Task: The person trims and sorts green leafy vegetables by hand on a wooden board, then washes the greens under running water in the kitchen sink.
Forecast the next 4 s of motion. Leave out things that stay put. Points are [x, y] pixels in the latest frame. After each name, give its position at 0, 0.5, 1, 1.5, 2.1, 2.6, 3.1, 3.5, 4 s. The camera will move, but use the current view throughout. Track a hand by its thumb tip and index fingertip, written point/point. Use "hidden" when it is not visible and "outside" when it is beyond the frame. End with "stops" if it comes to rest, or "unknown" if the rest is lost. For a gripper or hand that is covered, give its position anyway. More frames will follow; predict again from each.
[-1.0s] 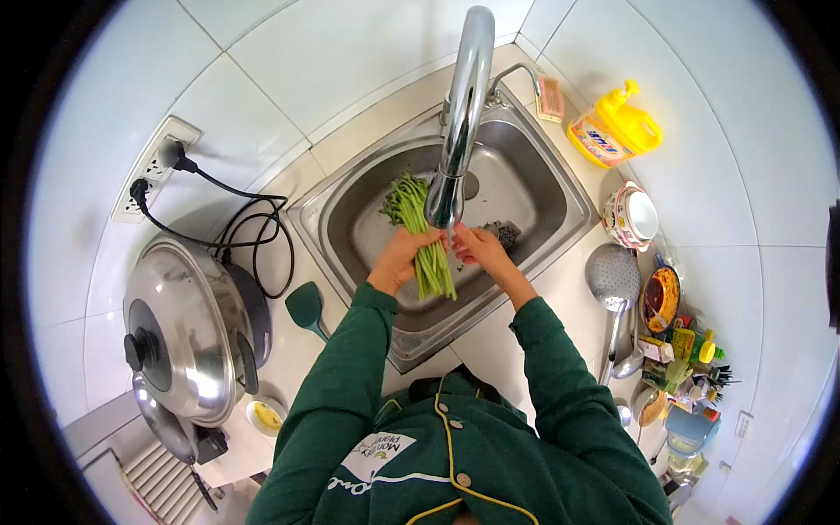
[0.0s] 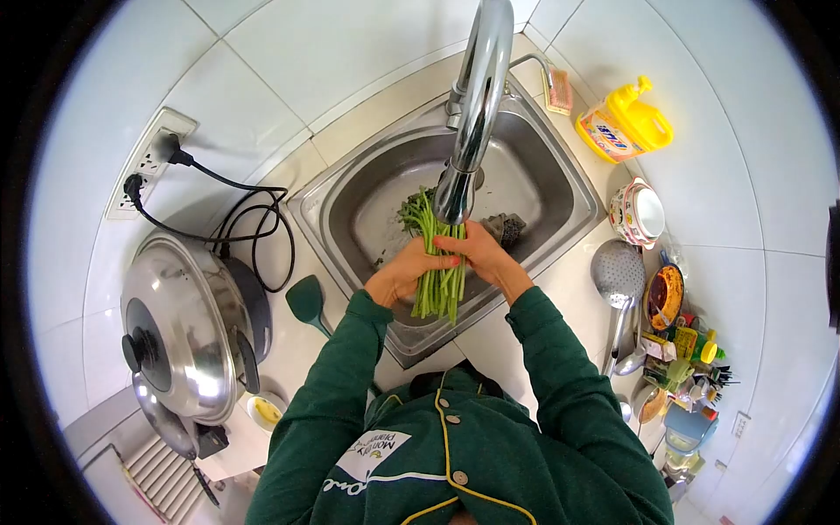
left hand: [455, 259]/[458, 245] [446, 250]/[455, 245] [431, 246]/[446, 246] [450, 254]/[451, 243] [454, 267]/[454, 253] [449, 275]/[448, 256] [456, 286]/[451, 261] [459, 280]/[453, 255] [449, 278]/[448, 258]
right hand: [439, 237]/[436, 228] [448, 230]/[444, 221] [451, 242]/[447, 228] [452, 239]/[452, 229] [472, 174]/[472, 185] [437, 244]/[446, 226] [445, 256]/[450, 237] [452, 236]/[455, 230] [498, 226]/[502, 218]

